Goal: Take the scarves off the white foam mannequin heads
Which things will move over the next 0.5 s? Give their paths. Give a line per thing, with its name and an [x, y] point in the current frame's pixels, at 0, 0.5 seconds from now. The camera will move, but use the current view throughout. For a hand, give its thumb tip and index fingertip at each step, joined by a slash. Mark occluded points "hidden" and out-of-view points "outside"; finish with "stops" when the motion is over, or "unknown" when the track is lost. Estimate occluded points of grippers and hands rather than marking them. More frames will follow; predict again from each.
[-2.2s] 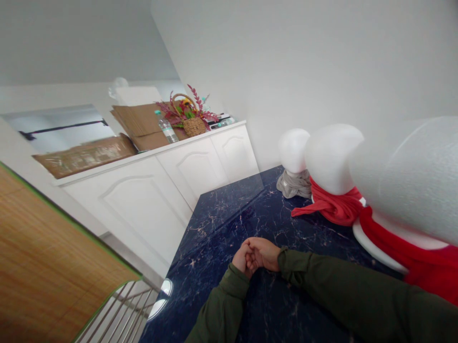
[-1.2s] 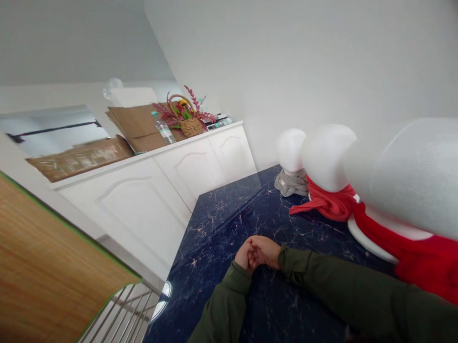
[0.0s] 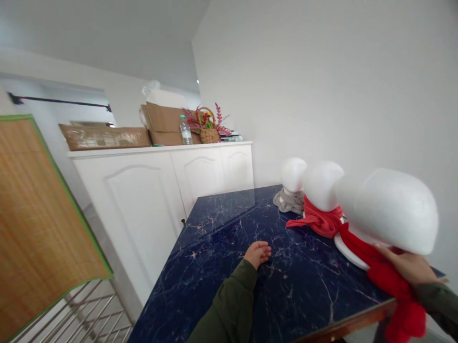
right hand: [373, 245]/[379, 245] [379, 244]/[379, 231]

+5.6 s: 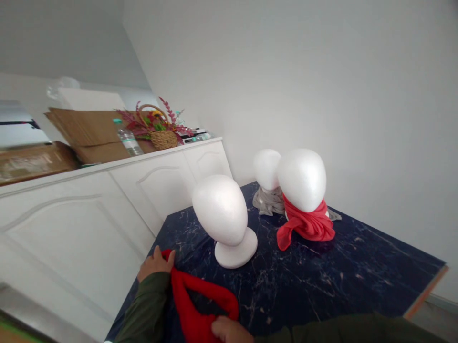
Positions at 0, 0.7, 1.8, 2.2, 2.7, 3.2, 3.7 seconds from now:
white foam mannequin head: [223, 215] [223, 215] [203, 219] [169, 229] [126, 241] stops
dark red scarf: [192, 300] [192, 293] [201, 315] stops
left hand: [173, 249]/[157, 248] [184, 252]/[183, 243] unknown
right hand: outside outside [238, 266]/[236, 236] [236, 269]/[235, 241] [235, 272]/[233, 244] [235, 272]/[233, 245] [235, 272]/[231, 251]

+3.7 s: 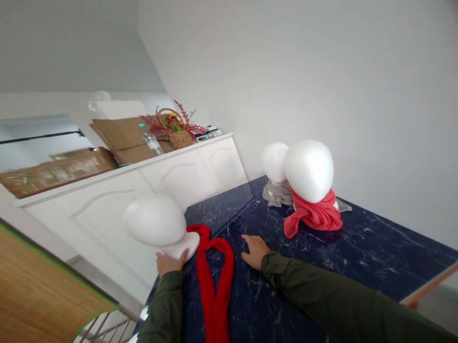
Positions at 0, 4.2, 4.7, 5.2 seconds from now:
coral pink scarf: [315, 215] [302, 274] [258, 274] [224, 274]
left hand: [187, 248]/[159, 252] [284, 288]/[284, 260] unknown

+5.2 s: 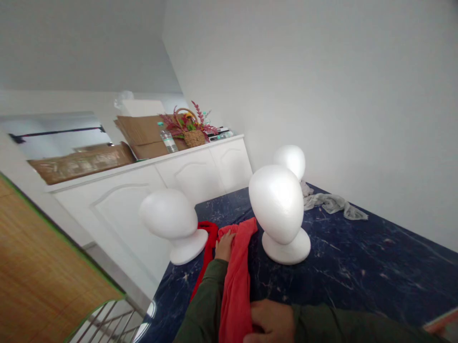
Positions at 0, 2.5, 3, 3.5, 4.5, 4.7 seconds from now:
white foam mannequin head: [278, 210] hidden hidden [136, 269] stops
right hand: outside/[244, 340] [259, 314]/[248, 296] [260, 313]/[248, 299] [259, 291]/[249, 287] [295, 207]/[297, 203] unknown

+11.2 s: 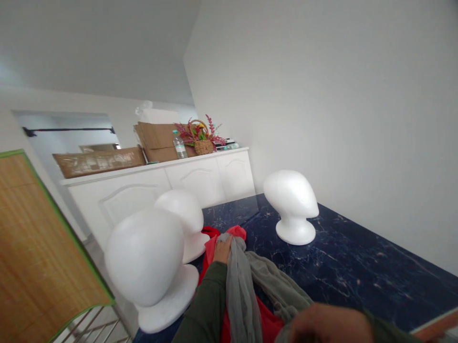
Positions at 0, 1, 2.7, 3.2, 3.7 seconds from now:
white foam mannequin head: [292, 201] [292, 195] hidden [137, 282] [137, 282]
gray scarf: [250, 286] [312, 275] stops
left hand: [232, 246]/[231, 235] [225, 258]/[226, 236] unknown
right hand: [298, 311]/[298, 314] [291, 222]/[300, 216] [274, 269]/[273, 271] [271, 287]/[272, 290] [271, 300]/[272, 297]

